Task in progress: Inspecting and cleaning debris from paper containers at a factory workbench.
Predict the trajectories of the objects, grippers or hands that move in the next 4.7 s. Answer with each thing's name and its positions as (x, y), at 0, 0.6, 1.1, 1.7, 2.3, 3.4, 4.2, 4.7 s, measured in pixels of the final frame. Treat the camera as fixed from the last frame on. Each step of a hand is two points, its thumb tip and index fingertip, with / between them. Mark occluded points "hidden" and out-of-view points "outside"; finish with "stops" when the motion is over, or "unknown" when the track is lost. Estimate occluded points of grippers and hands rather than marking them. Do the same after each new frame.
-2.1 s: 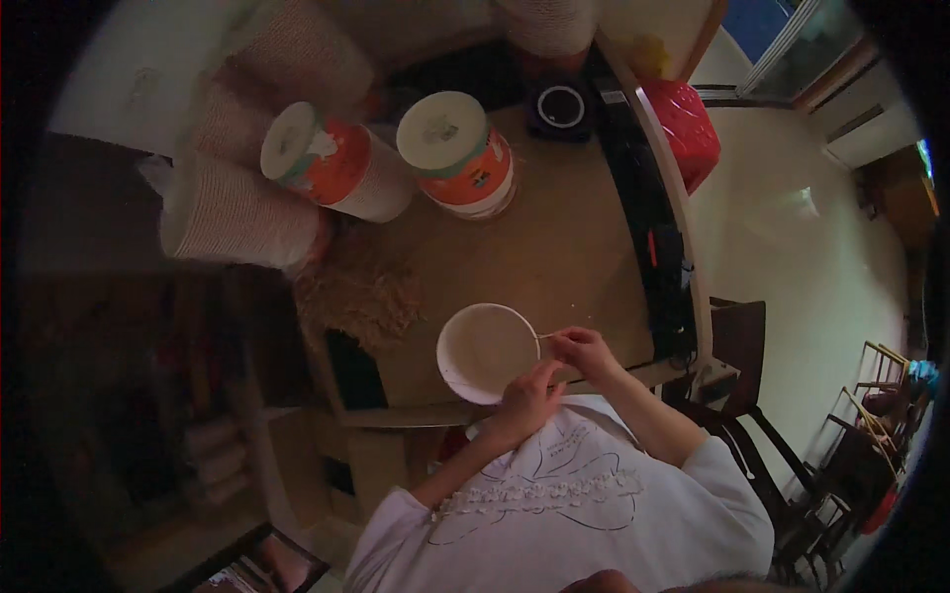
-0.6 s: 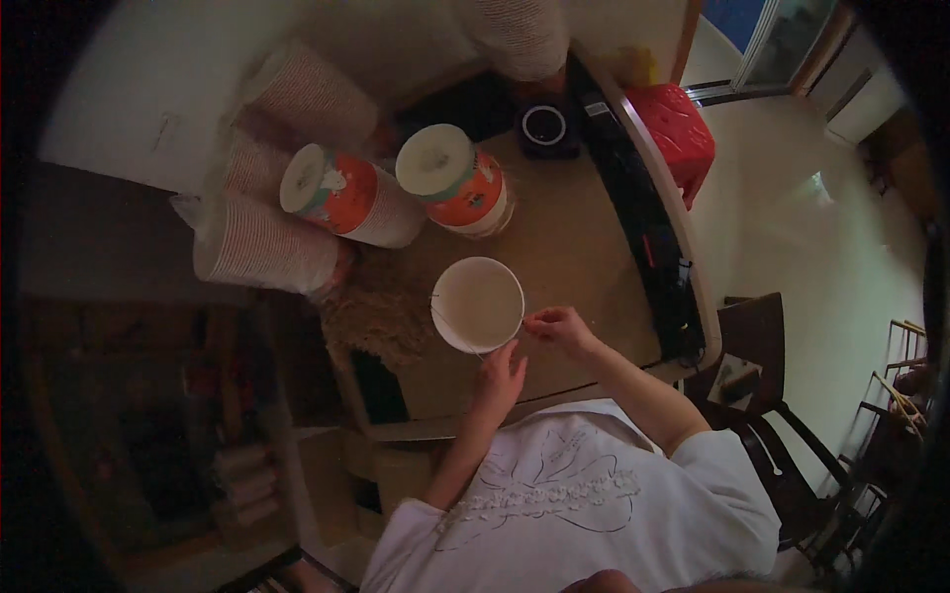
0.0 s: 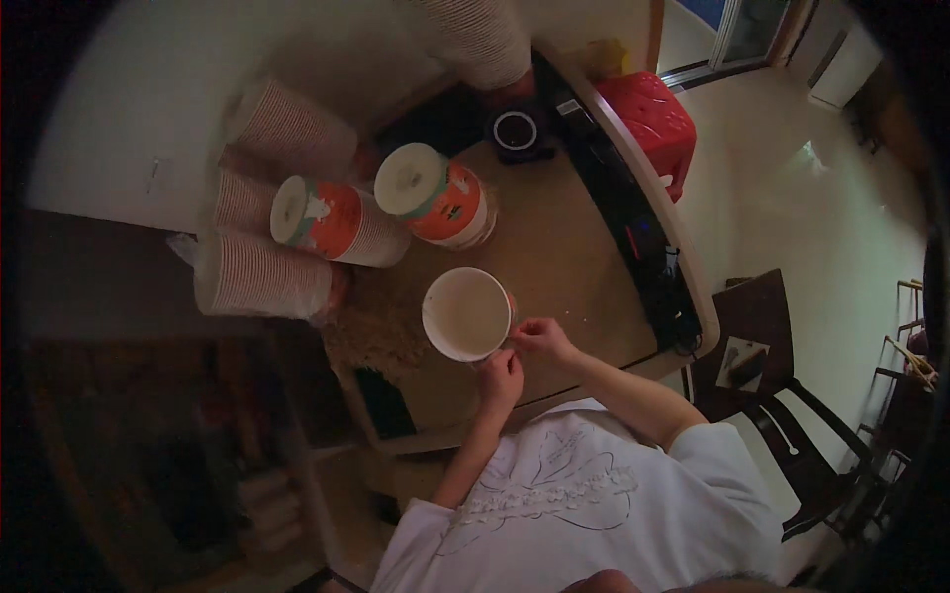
orange and white paper bucket: (469, 314) (468, 311) (471, 310) (468, 314) (470, 309) (485, 329) (472, 236) (410, 119)
piece of brown twine: (509, 339) (511, 339) (509, 338) (506, 343) (509, 341) (537, 341) (523, 297) hidden
left hand: (514, 358)/(514, 357) (511, 352)/(509, 351) (508, 356)/(507, 352) (510, 356)/(509, 357) (518, 359)/(516, 356) (524, 365)/(522, 361) (479, 350)/(476, 339) (411, 247)/(407, 230)
right hand: (512, 334)/(515, 340) (517, 337)/(516, 338) (521, 331)/(518, 323) (508, 342)/(509, 340) (510, 334)/(511, 337) (542, 311)/(542, 309) (537, 259)/(538, 251) (477, 113)/(468, 103)

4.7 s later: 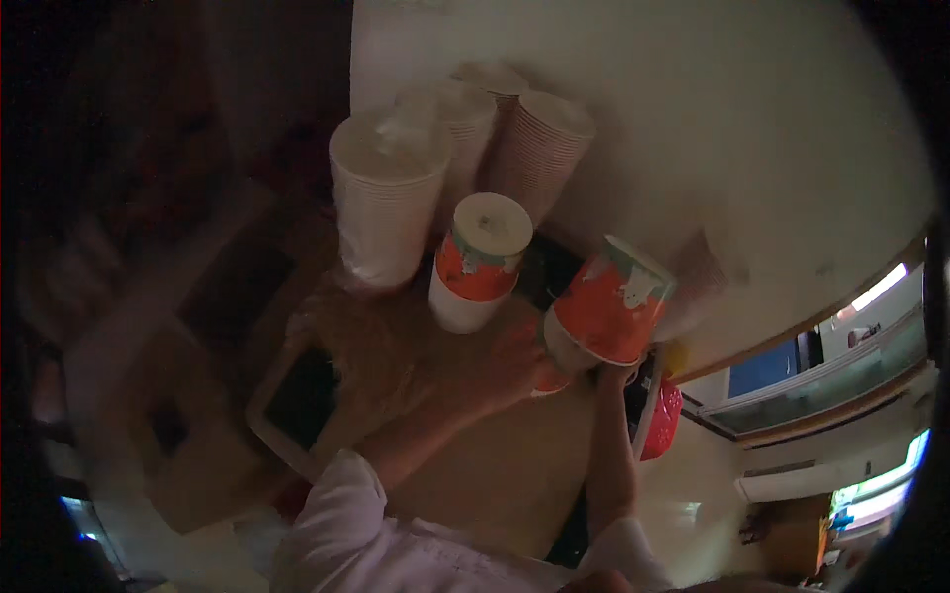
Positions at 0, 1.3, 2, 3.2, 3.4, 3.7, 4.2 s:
orange and white paper bucket: (613, 304) (556, 333) (539, 345) (557, 344) (554, 345) stops
left hand: (531, 381)/(542, 369) (518, 413)/(526, 406) (506, 398)/(509, 391) (510, 388)/(519, 381) (500, 387)/(510, 379) (499, 369)/(503, 361) (493, 336)/(492, 333)
right hand: (626, 340)/(624, 323) (568, 384)/(560, 381) (557, 382)/(551, 385) (580, 374)/(583, 366) stops

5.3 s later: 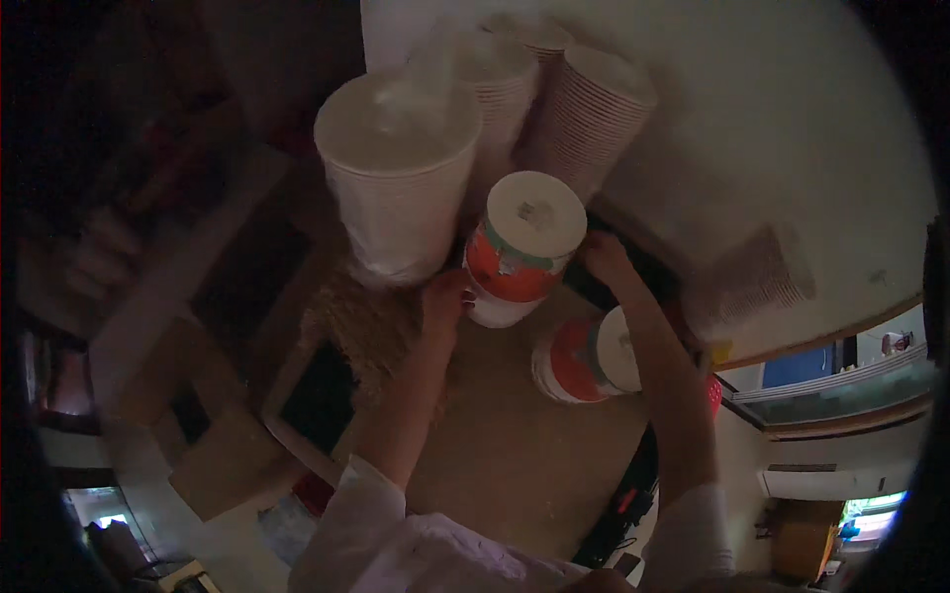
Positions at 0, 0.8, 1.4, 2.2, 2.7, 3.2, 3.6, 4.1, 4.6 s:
orange and white paper bucket: (527, 236) (525, 229) (521, 225) (534, 210) (557, 229) (530, 457) (535, 471) stops
left hand: (463, 277)/(465, 271) (460, 269)/(459, 269) (461, 266)/(462, 269) (461, 251)/(464, 257) (471, 286)/(477, 280) (395, 399)/(394, 391) (435, 385)/(421, 378) (387, 346)/(383, 338) (458, 552)/(453, 549)
right hand: (581, 243)/(580, 236) (561, 249)/(559, 257) (555, 250)/(559, 256) (570, 243)/(571, 247) (625, 273)/(617, 279) (549, 500)/(547, 493) (543, 514)/(547, 503) (548, 542)/(548, 533) (489, 540)/(472, 537)

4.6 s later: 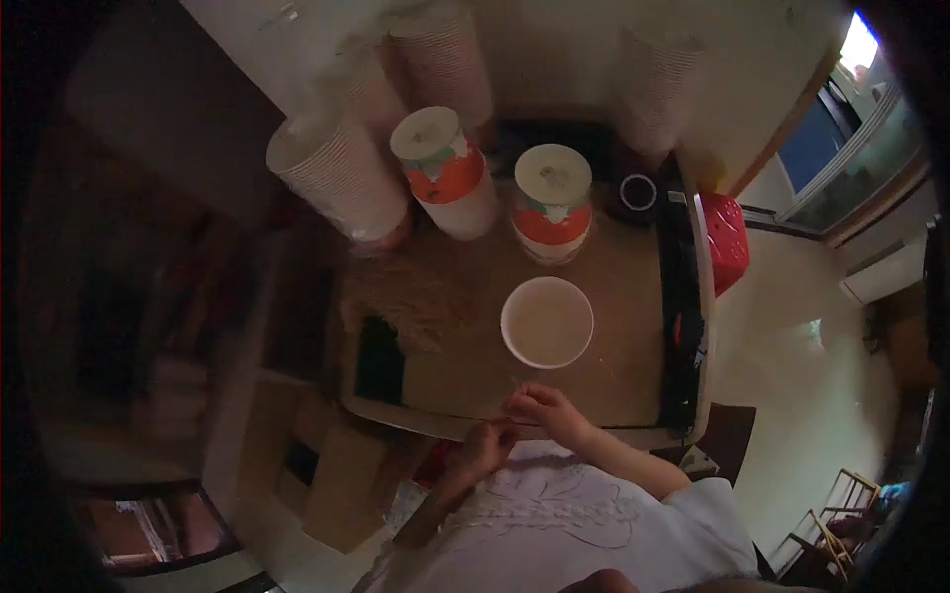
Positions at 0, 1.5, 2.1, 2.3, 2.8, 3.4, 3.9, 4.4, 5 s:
piece of brown twine: (511, 411) (549, 382) (551, 382) (552, 383) (549, 388) (549, 399) (549, 399) (549, 403) (547, 406)
left hand: (517, 432)/(514, 432) (542, 383)/(542, 383) (544, 383)/(541, 395) (545, 383)/(544, 394) (540, 386)/(543, 394) (542, 393)/(541, 400) stops
right hand: (524, 398)/(512, 403) (558, 390)/(558, 386) (564, 394)/(562, 392) (562, 391)/(562, 390) (559, 395)/(559, 396) (560, 398)/(559, 399) (560, 402)/(560, 402) stops

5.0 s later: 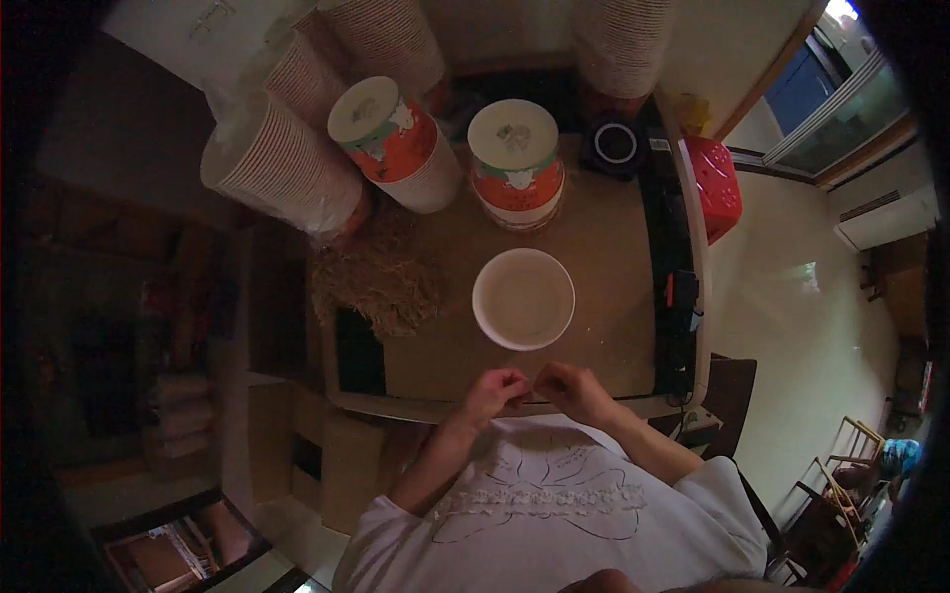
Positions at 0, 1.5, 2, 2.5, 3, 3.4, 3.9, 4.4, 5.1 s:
orange and white paper bucket: (524, 299) (524, 299) (524, 299) (523, 298) (518, 298) (518, 308) (517, 322) (521, 335) (527, 329)
piece of brown twine: (531, 390) (538, 374) (541, 375) (547, 373) (541, 351) (540, 354) (555, 350) hidden hidden
left hand: (527, 382)/(526, 389) (532, 379)/(531, 379) (534, 374)/(535, 383) (487, 330)/(491, 316) (495, 334)/(490, 328) (499, 351)/(509, 325) (478, 322)/(490, 311) (473, 319)/(498, 319) (494, 352)/(495, 343)
right hand: (544, 389)/(544, 388) (545, 380)/(546, 378) (552, 382)/(549, 378) (554, 376)/(555, 374) (551, 362)/(549, 353) (547, 361)/(546, 352) (561, 349)/(561, 348) (578, 334)/(571, 337) (579, 334)/(575, 336)

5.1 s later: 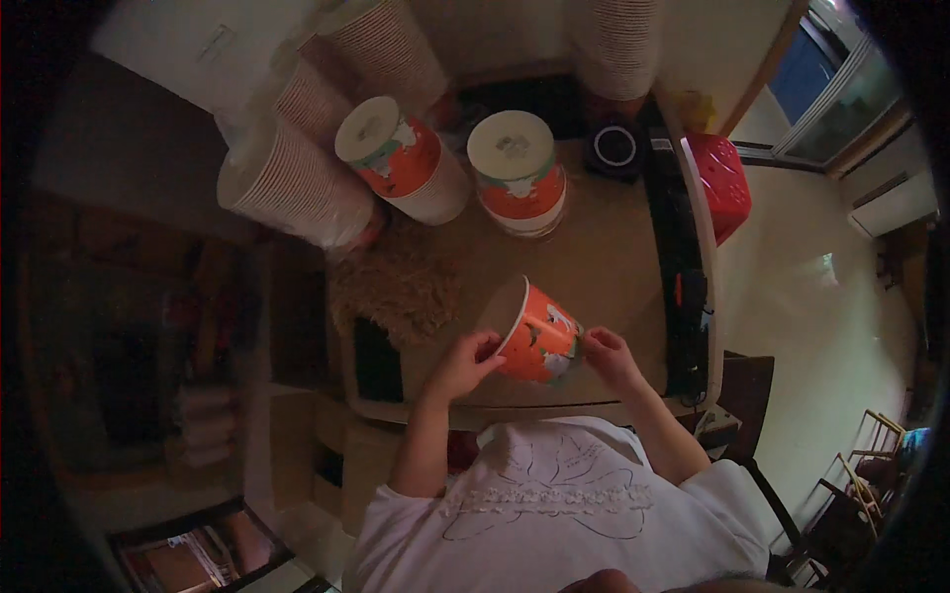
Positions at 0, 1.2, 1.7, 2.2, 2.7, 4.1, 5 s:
orange and white paper bucket: (536, 332) (556, 294) (561, 295) (553, 302) (545, 305) (534, 309) (535, 308)
left hand: (504, 356)/(505, 347) (566, 316)/(566, 308) unknown
right hand: (589, 336)/(585, 339) (577, 338)/(577, 321) (576, 344)/(576, 322) (582, 330)/(589, 323) (578, 327)/(584, 323) stops

